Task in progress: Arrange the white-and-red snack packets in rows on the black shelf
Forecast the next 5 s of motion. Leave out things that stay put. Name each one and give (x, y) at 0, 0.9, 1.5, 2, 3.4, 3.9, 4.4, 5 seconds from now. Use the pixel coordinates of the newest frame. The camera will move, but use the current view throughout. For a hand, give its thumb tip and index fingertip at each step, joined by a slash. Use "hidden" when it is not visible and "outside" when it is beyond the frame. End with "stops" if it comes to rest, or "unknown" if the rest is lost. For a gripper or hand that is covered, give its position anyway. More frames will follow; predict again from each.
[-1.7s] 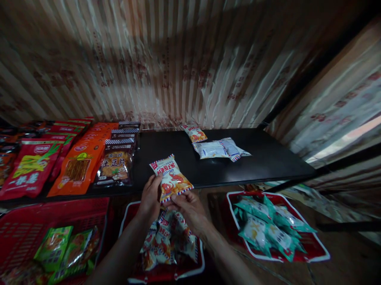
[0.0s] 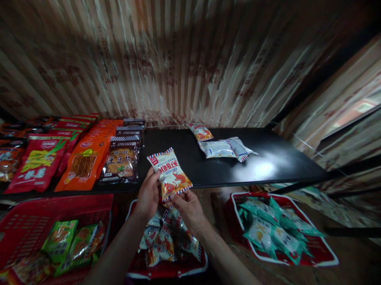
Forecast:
white-and-red snack packet: (170, 174) (169, 174) (167, 173) (175, 178) (171, 183) (172, 190) (183, 192) (188, 189)
left hand: (162, 171)/(164, 165) (172, 177)/(164, 165) (168, 177)/(160, 162) (177, 185)/(171, 167) (167, 174)/(167, 171) (169, 177)/(169, 174) (171, 178)/(175, 174) (182, 190)/(185, 180)
right hand: (171, 194)/(173, 194) (169, 195)/(171, 197) (185, 182)/(183, 190) (190, 180)/(185, 173) (178, 188)/(177, 175) (184, 182)/(181, 175) (194, 174)/(191, 175) (199, 174)/(196, 175)

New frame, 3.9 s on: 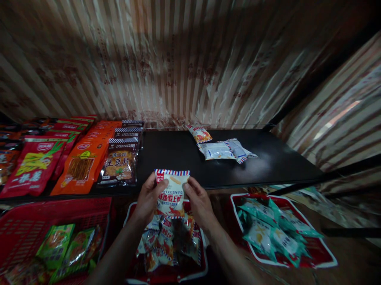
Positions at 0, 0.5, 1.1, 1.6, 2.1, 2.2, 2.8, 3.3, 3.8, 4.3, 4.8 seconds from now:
white-and-red snack packet: (171, 193) (182, 195) (188, 192) (174, 179) (166, 173) (167, 171) (174, 174) (166, 172) (167, 172) (164, 176) (161, 178)
left hand: (169, 180)/(168, 177) (170, 181)/(174, 177) (182, 193)/(185, 183) (168, 179)/(170, 174) (162, 173)/(163, 172) (163, 173)/(163, 171) (165, 178)/(166, 168) (167, 177)/(160, 164) (167, 178)/(160, 164) (148, 168)/(154, 167) (144, 165)/(151, 167)
right hand: (184, 184)/(180, 177) (194, 177)/(190, 178) (198, 176)/(195, 178) (189, 179)/(184, 175) (177, 188)/(180, 187) (179, 188)/(182, 187) (179, 199)/(173, 199) (180, 196)/(177, 192) (178, 189)/(178, 185) (174, 191)/(176, 187) (172, 192)/(173, 190)

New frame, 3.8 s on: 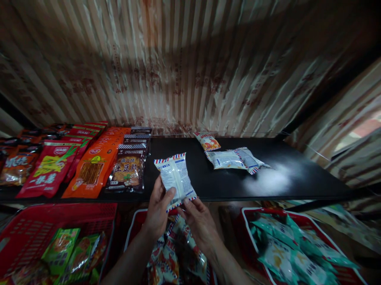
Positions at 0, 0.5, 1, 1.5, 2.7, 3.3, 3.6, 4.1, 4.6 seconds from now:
white-and-red snack packet: (175, 180) (172, 185) (169, 187) (175, 183) (185, 179) (181, 177) (178, 176) (182, 180) (180, 183)
left hand: (175, 187)/(167, 171) (156, 176)/(162, 174) (152, 172)/(159, 174) (175, 188)/(172, 177) (181, 194)/(175, 178) (177, 192)/(171, 177) (175, 191)/(169, 176) (178, 196)/(173, 179) (163, 184)/(162, 172)
right hand: (186, 199)/(186, 195) (182, 201)/(184, 197) (180, 202)/(180, 199) (183, 200)/(185, 199) (186, 198)/(190, 198) (189, 196)/(187, 196) (198, 192)/(194, 196) (196, 192)/(194, 184) (193, 194)/(195, 188)

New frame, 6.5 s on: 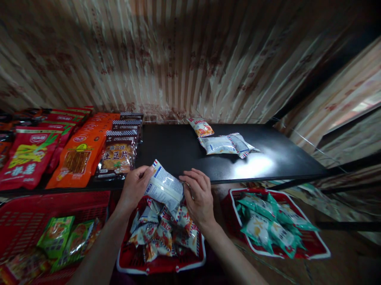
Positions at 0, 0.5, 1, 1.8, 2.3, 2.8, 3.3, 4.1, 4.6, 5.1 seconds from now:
white-and-red snack packet: (164, 187) (158, 183) (168, 180) (180, 172) (181, 169) (179, 168) (184, 165) (162, 144) (160, 130) (159, 122)
left hand: (153, 168)/(154, 179) (147, 166)/(148, 175) (150, 163)/(156, 167) (171, 179)/(172, 177) (174, 182)/(171, 173) (170, 178)/(167, 170) (172, 175)/(172, 167) (157, 164)/(157, 151) (156, 142)/(153, 134) unknown
right hand: (188, 184)/(180, 178) (167, 205)/(167, 180) (176, 196)/(177, 172) (188, 178)/(182, 173) (189, 175)/(183, 173) (183, 181)/(183, 171) (184, 177)/(190, 168) (165, 151)/(166, 147) (161, 138)/(163, 133) (161, 129)/(162, 124)

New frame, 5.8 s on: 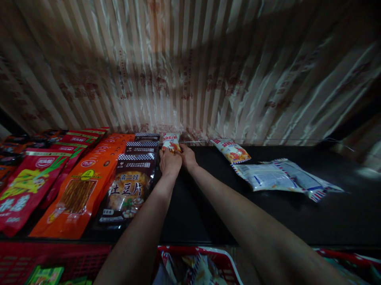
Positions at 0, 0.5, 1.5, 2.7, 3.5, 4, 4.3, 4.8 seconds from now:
white-and-red snack packet: hidden hidden outside (217, 254) (254, 273) (254, 270) (247, 274) (223, 243)
left hand: (176, 153)/(171, 149) (176, 155)/(171, 149) outside (218, 252)/(203, 228) (263, 271)/(237, 239) (242, 243)/(233, 227) (231, 241)/(226, 234) (204, 219)/(205, 215)
right hand: (175, 152)/(174, 146) (176, 152)/(178, 146) outside/(217, 279) outside/(231, 259) (265, 232)/(256, 232) (262, 228)/(253, 225) (259, 223)/(245, 212) (247, 240)/(226, 217)

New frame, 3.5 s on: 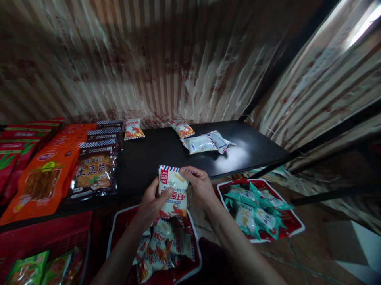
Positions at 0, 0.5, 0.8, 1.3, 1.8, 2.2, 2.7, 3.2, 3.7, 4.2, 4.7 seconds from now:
white-and-red snack packet: (173, 192) (173, 190) (171, 193) (159, 183) (160, 181) (166, 175) (166, 176) (166, 173) (152, 166) (155, 165) (157, 165)
left hand: (174, 188)/(171, 180) (165, 178)/(168, 174) (162, 180)/(165, 179) (147, 173)/(152, 172) (149, 173)/(153, 171) (157, 176)/(160, 172) (162, 179)/(164, 177) (164, 181)/(163, 173) (151, 172)/(151, 168) (153, 177)/(155, 167) (154, 177)/(155, 167)
right hand: (180, 171)/(179, 173) (179, 170)/(179, 171) (179, 168)/(177, 165) (169, 177)/(165, 170) (167, 178)/(164, 171) (174, 170)/(170, 166) (173, 170)/(170, 167) (174, 168)/(171, 164) (169, 173)/(166, 169) (170, 171)/(170, 168) (169, 172)/(169, 168)

